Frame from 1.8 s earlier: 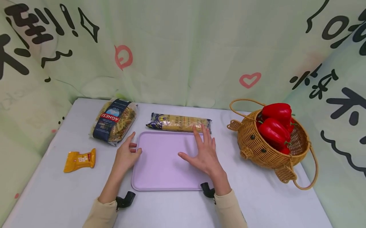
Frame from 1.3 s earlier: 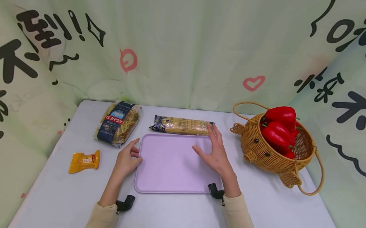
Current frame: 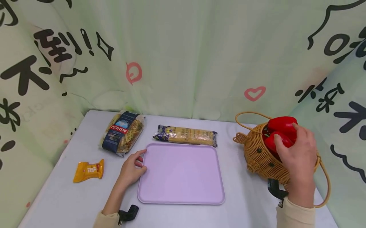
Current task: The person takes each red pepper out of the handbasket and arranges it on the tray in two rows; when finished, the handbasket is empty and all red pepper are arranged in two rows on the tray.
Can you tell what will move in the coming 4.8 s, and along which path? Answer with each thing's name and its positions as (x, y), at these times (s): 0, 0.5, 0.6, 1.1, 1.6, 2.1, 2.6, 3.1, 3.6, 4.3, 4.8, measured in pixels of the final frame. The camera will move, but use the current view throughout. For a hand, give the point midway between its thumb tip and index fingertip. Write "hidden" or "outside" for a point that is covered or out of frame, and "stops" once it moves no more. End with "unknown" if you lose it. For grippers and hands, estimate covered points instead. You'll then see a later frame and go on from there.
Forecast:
red bell pepper: (277, 142) (279, 141) (280, 141) (281, 145) (284, 146) (292, 138) (291, 136) (283, 136) (273, 135) (251, 138) (239, 140)
right hand: (288, 131) (284, 137) (283, 138) (288, 140) (293, 139) (302, 138) (301, 136) (294, 135) (283, 136) (261, 138) (250, 140)

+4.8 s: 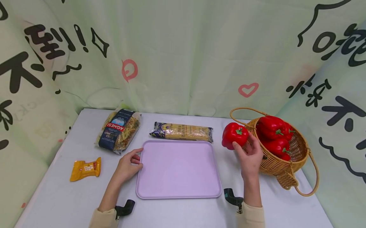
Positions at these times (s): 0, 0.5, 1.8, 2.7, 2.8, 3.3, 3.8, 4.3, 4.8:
red bell pepper: (235, 136) (224, 136) (180, 139) (161, 142) (159, 143) (155, 145) stops
right hand: (245, 135) (233, 136) (188, 139) (170, 141) (169, 142) (165, 144) (164, 144) (168, 144) (187, 138)

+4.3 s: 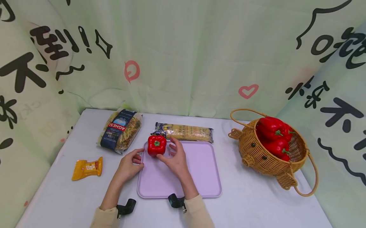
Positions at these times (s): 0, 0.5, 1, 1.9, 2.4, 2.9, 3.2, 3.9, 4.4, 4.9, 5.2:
red bell pepper: (271, 127) (271, 127) (271, 127) (271, 127) (271, 127) (273, 128) (273, 127) (273, 128) (269, 124) (244, 123) (232, 126)
right hand: (169, 144) (188, 138) (213, 129) (262, 119) (286, 122) (282, 127) (282, 127) (282, 128) (278, 121) (253, 122) (242, 125)

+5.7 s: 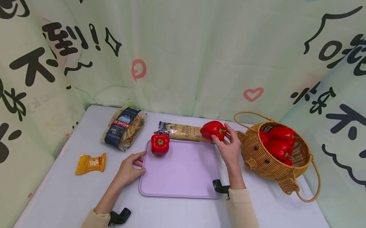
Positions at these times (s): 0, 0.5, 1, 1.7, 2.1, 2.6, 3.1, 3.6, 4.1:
red bell pepper: (213, 131) (194, 136) (185, 138) (179, 143) stops
right hand: (223, 129) (203, 133) (193, 136) (187, 140) (185, 140) (189, 137) (210, 131) (242, 125) (270, 124)

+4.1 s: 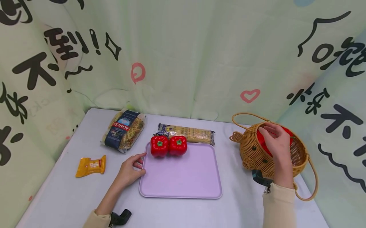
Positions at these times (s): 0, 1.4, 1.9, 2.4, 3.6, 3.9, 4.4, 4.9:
red bell pepper: (287, 135) (287, 135) (278, 135) (278, 136) (280, 127) (274, 130) (256, 132) (237, 133)

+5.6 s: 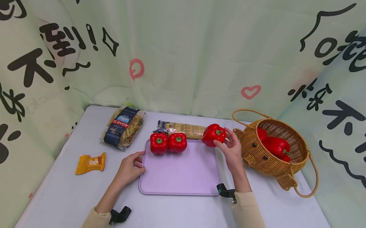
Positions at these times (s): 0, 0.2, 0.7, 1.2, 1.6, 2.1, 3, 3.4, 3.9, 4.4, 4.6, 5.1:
red bell pepper: (214, 136) (208, 137) (199, 142) (196, 142) stops
right hand: (224, 133) (218, 135) (207, 140) (204, 140) (203, 140) (204, 139) (208, 137) (213, 135) (223, 132) (239, 125) (246, 123) (258, 126)

